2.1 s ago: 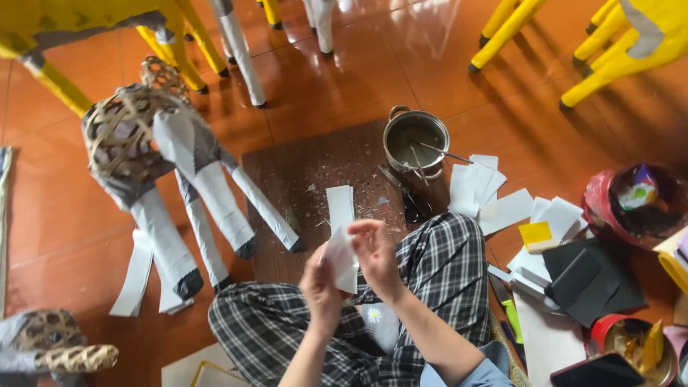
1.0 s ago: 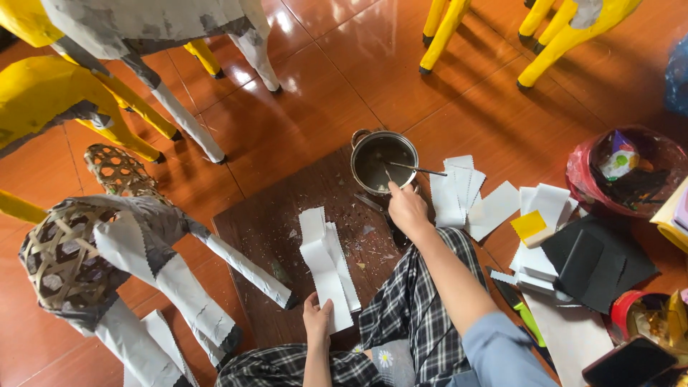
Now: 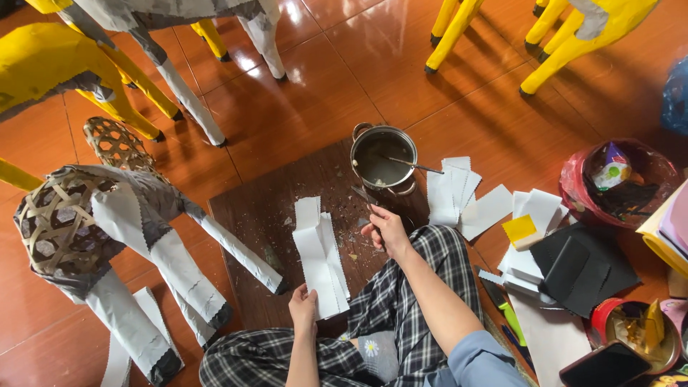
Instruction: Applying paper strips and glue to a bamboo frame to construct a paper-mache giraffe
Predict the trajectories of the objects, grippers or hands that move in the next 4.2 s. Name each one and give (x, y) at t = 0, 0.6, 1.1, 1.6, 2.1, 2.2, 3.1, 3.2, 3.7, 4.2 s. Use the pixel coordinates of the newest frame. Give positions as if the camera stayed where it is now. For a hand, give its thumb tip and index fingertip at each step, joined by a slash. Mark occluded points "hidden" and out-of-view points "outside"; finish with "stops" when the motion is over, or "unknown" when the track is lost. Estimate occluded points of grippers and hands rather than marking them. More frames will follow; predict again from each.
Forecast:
thin glue applicator stick: (364, 189) (356, 187) (378, 184) (369, 177) (377, 183) (366, 182) (368, 187) (368, 174) (357, 188) (315, 262)
left hand: (313, 290)/(308, 284) (309, 293)/(301, 289) (320, 300)/(299, 291) (318, 296)/(300, 289) (313, 292)/(302, 288) (314, 292)/(303, 288) (320, 297)/(304, 292) (319, 297)/(306, 289) (314, 296)/(312, 294) (326, 293)/(322, 280)
right hand: (371, 216)/(371, 205) (362, 215)/(354, 212) (372, 212)/(370, 212) (371, 215)/(360, 208) (369, 214)/(360, 216) (367, 213)/(356, 218) (369, 213)/(358, 222) (371, 210)/(360, 216) (366, 219)/(358, 226) (351, 283)/(336, 270)

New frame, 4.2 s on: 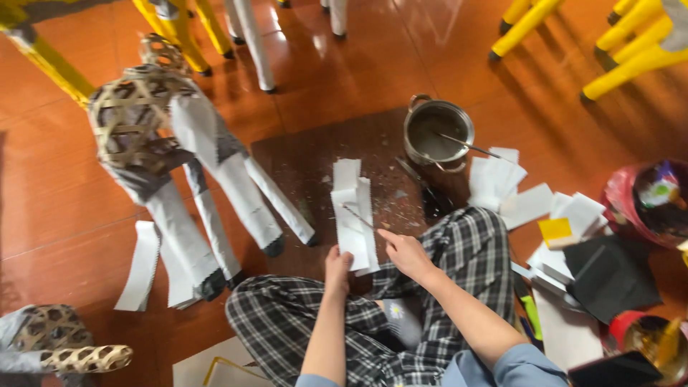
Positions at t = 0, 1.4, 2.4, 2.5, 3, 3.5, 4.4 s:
thin glue applicator stick: (360, 218) (354, 164) (416, 154) (413, 155) (371, 194) (363, 213) (376, 277)
left hand: (351, 256)/(347, 244) (357, 254)/(352, 250) (355, 253)/(341, 248) (356, 255)/(344, 247) (359, 255)/(344, 250) (360, 259)/(355, 251) (350, 241)/(353, 240)
right hand: (389, 246)/(375, 232) (373, 198)/(364, 183) (422, 185)/(423, 175) (414, 188)/(416, 179) (388, 224)/(375, 208) (393, 246)/(380, 228) (406, 321)/(388, 299)

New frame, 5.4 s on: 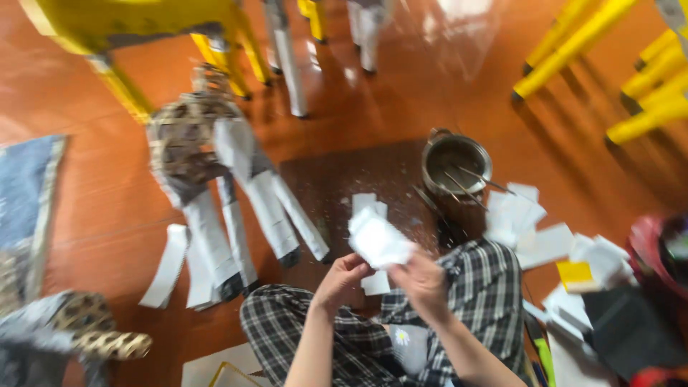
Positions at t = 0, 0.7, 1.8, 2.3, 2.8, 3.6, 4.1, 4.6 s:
bamboo giraffe frame with papered legs: (204, 151) (243, 175) (286, 193) (277, 192) (278, 196) (260, 194) (255, 196) (252, 195)
white paper strip: (378, 239) (421, 239) (348, 217) (289, 235) (298, 234) (288, 213) (297, 208) (291, 209)
left hand: (368, 267)/(376, 253) (316, 292)/(307, 261) (284, 245)/(301, 252) (296, 247)/(306, 258) (262, 244)/(281, 249) (312, 231)/(308, 219) (318, 233)/(264, 199) (318, 237)/(258, 202)
right hand: (389, 269)/(390, 250) (437, 257)/(427, 236) (327, 229)/(323, 234) (281, 240)/(283, 247) (297, 259)/(291, 234) (323, 235)/(308, 214) (311, 191)/(311, 201) (292, 191)/(276, 207)

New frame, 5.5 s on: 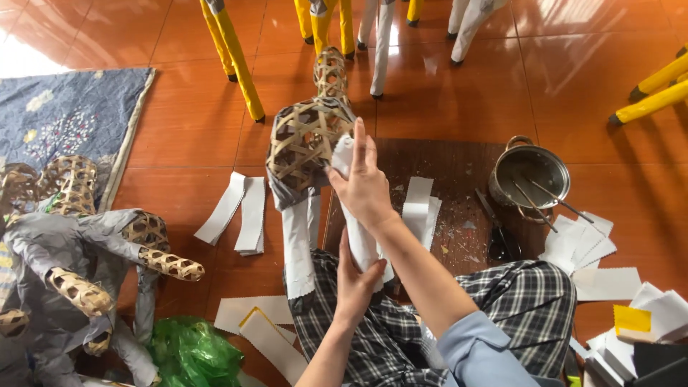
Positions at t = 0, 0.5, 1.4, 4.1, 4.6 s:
bamboo giraffe frame with papered legs: (314, 156) (309, 154) (308, 136) stops
white paper strip: (346, 172) (363, 164) (378, 163) stops
thin glue applicator stick: (534, 206) (534, 206) (534, 206) (526, 194) (527, 195)
left hand: (383, 261)/(351, 224) (349, 259)/(386, 247) (405, 257)/(406, 257) unknown
right hand: (329, 171)/(361, 123) (410, 274)/(412, 251) (452, 230)/(463, 227) (510, 223)/(519, 205) (525, 234)/(525, 215)

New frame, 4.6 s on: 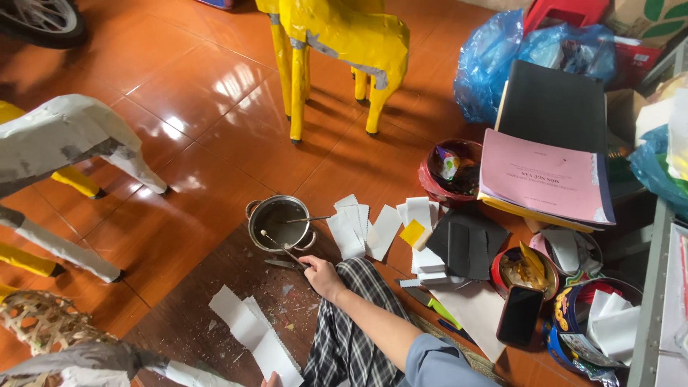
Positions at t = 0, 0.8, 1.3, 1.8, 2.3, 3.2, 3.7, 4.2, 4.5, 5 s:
thin glue applicator stick: (283, 249) (281, 260) (276, 263) (274, 264) (276, 260) (269, 259) (290, 263) (258, 279) (254, 313) (254, 323)
right hand: (308, 273)/(297, 261) (300, 280)/(295, 270) (295, 286)/(292, 274) (294, 290)/(288, 279) (300, 279)/(289, 270) (293, 282)/(284, 278) (299, 280)/(289, 277) (289, 297)/(286, 297) (287, 320)/(272, 312) (289, 336)/(270, 324)

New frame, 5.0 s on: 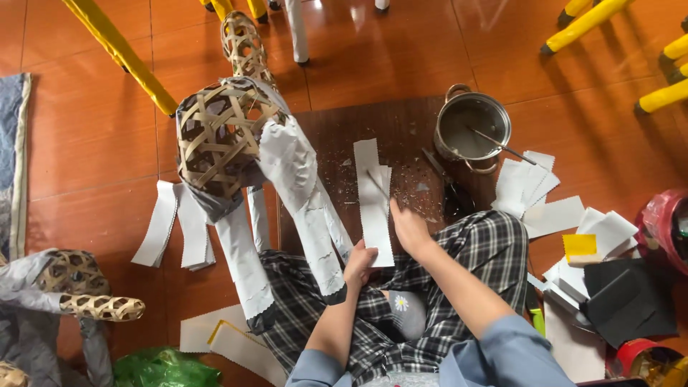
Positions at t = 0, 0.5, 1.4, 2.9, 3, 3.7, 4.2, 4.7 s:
white paper strip: (373, 202) (369, 203) (370, 202) (365, 194) (365, 196) (362, 199) (377, 207) (424, 247)
thin glue applicator stick: (378, 186) (377, 164) (380, 188) (483, 135) (501, 151) stops
left hand: (377, 253)/(372, 238) (375, 252)/(370, 240) (376, 254)/(373, 241) (363, 231)/(367, 226) (362, 232)/(367, 227) (359, 234)/(362, 229) (369, 226)/(370, 217) (403, 253)/(416, 233)
right hand: (400, 221)/(392, 199) (396, 198)/(390, 179) (405, 220)/(393, 203) (473, 141)/(477, 139) (423, 181)/(418, 177) (417, 197)/(402, 192) (414, 242)/(407, 224) (441, 273)/(440, 242)

